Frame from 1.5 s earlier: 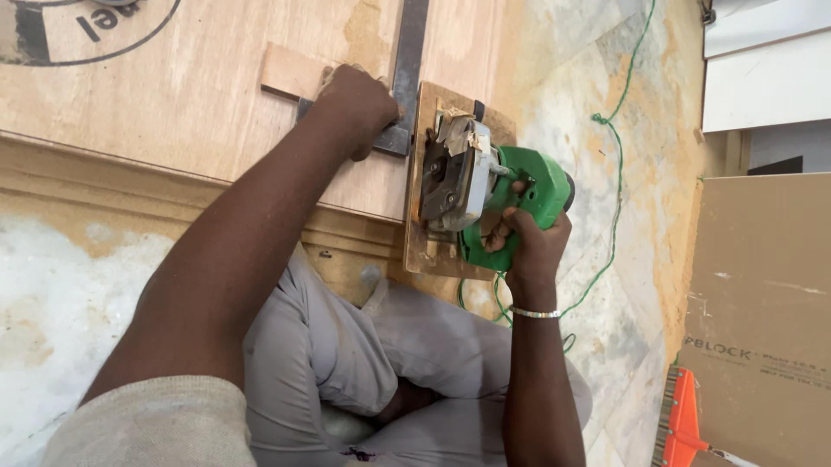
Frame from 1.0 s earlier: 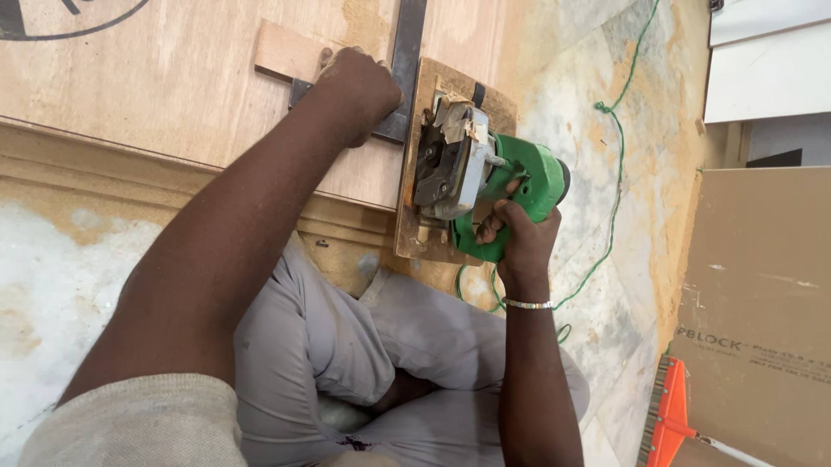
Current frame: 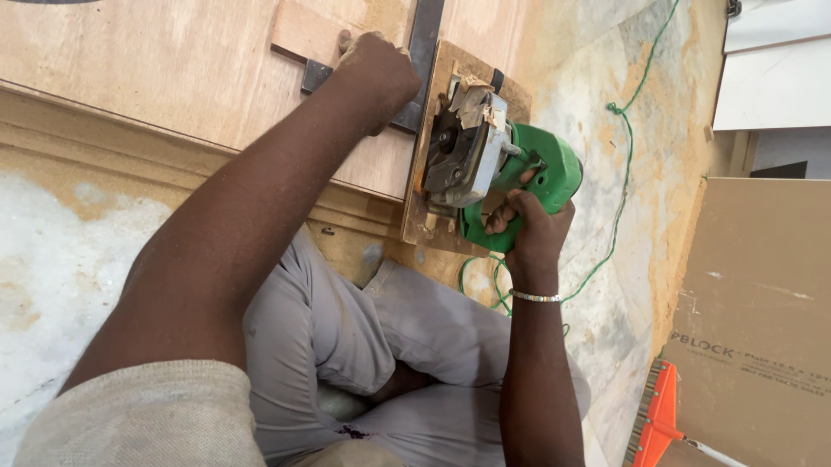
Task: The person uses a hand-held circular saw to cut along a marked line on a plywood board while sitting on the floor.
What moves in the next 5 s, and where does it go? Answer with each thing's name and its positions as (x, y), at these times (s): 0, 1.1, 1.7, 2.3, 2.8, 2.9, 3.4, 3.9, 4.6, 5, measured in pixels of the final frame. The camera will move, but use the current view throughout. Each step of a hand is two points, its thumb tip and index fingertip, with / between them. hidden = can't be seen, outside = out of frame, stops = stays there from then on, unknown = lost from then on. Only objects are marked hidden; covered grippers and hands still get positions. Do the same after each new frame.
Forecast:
green circular saw: (487, 153) (531, 127) (488, 151) (485, 145) (484, 140) (483, 138) (490, 113) (529, 90) (485, 153) (484, 148)
dark metal try square: (422, 60) (426, 34) (420, 44) (420, 40) (419, 42) (419, 42) (420, 38) (421, 35) (418, 40) (416, 46)
right hand: (515, 193)/(521, 178) (582, 143)/(582, 114) (515, 188)/(518, 171) (512, 186)/(517, 169) (512, 179)/(518, 162) (513, 177)/(518, 160) (521, 145)/(524, 130) (572, 110)/(570, 87) (513, 192)/(517, 169) (511, 192)/(515, 169)

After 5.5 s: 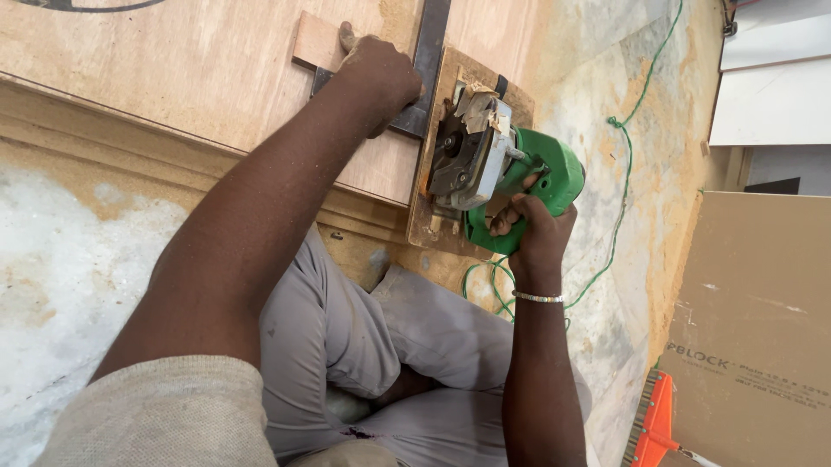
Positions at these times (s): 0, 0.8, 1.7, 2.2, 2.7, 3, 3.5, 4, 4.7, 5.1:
green circular saw: (493, 156) (491, 158) (496, 147) (505, 99) (544, 177) (501, 175) (486, 163) (492, 140) (529, 122) (488, 171)
dark metal try square: (427, 62) (426, 61) (429, 63) (430, 54) (423, 58) (424, 55) (419, 55) (422, 58) (425, 37) (425, 51)
right hand: (521, 199)/(524, 182) (517, 189)/(523, 177) (524, 171)/(528, 168) (543, 106)/(547, 104) (590, 196)/(588, 174) (531, 199)/(530, 180) (515, 194)/(520, 185) (521, 166)/(527, 157) (574, 140)/(572, 122) (521, 198)/(524, 180)

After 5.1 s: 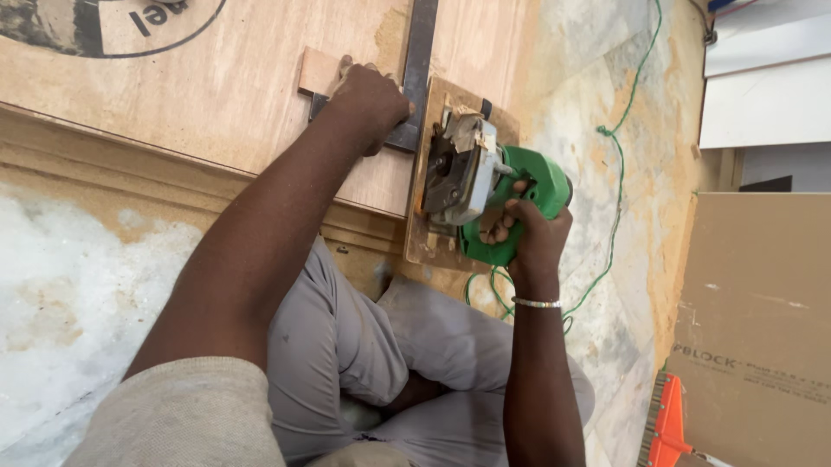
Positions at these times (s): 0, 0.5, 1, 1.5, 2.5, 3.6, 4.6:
green circular saw: (483, 179) (485, 170) (485, 166) (483, 168) (482, 159) (486, 99) (557, 223)
dark metal try square: (417, 73) (410, 80) (410, 75) (408, 83) (408, 78) (408, 62) (396, 69)
left hand: (366, 135)/(383, 124) (365, 138)/(384, 121) (365, 136)/(385, 125) (360, 134)/(381, 122) (359, 131)/(366, 123) (360, 145)/(389, 121) (342, 144)/(383, 107)
right hand: (516, 202)/(517, 186) (515, 195)/(515, 180) (512, 198)/(513, 183) (510, 198)/(513, 188) (508, 191)/(513, 180) (526, 95)/(528, 96) (548, 261)/(546, 257)

